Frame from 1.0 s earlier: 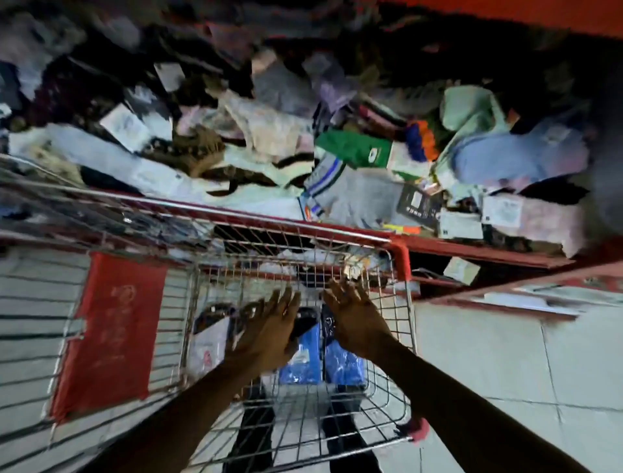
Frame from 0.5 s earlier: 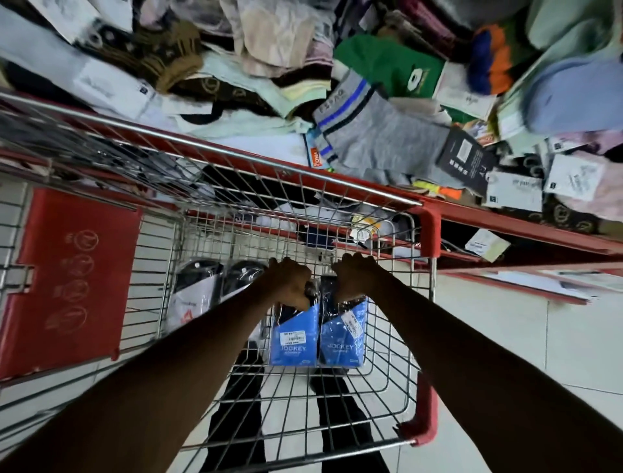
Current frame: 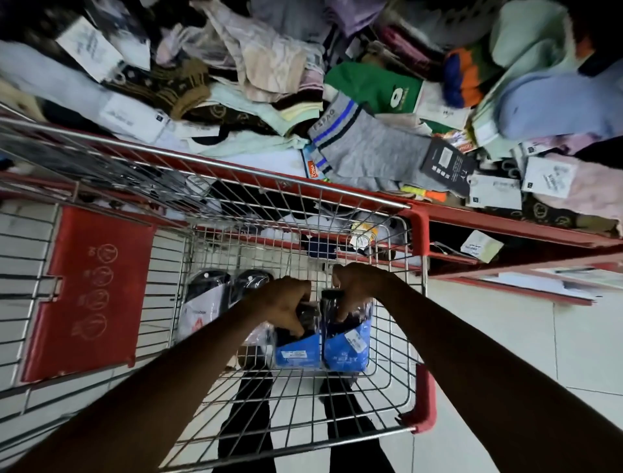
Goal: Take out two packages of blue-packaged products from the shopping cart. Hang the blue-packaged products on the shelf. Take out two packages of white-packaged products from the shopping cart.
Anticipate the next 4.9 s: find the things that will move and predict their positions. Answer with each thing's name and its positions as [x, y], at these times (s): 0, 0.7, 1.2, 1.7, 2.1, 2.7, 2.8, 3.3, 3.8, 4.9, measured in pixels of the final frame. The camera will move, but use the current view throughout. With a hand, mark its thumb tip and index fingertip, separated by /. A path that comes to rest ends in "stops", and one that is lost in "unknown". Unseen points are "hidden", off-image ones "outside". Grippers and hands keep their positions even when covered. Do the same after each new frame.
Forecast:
blue Jockey sock pack: [346, 332] outside hidden hidden hidden hidden hidden hidden hidden hidden
white Reebok sock pack: [202, 308] [202, 308] [202, 308] [202, 308] [202, 308] [202, 308] [202, 308] [202, 308] [202, 308] [179, 313]
white Reebok sock pack: [251, 297] [251, 297] [251, 297] [251, 297] [251, 297] [251, 297] [251, 297] [251, 297] [251, 297] [234, 304]
left hand: [296, 334]/[304, 301] [197, 98]/outside unknown
right hand: [339, 322]/[339, 282] outside unknown

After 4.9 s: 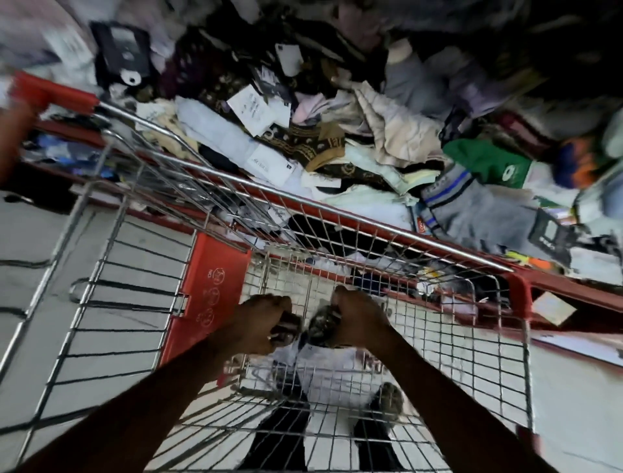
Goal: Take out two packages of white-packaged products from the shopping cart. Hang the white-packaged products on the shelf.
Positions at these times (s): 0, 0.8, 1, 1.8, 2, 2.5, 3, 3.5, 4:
white Reebok sock pack: [273, 341] hidden hidden hidden hidden outside outside outside outside
white Reebok sock pack: [326, 339] hidden hidden outside outside outside outside outside outside

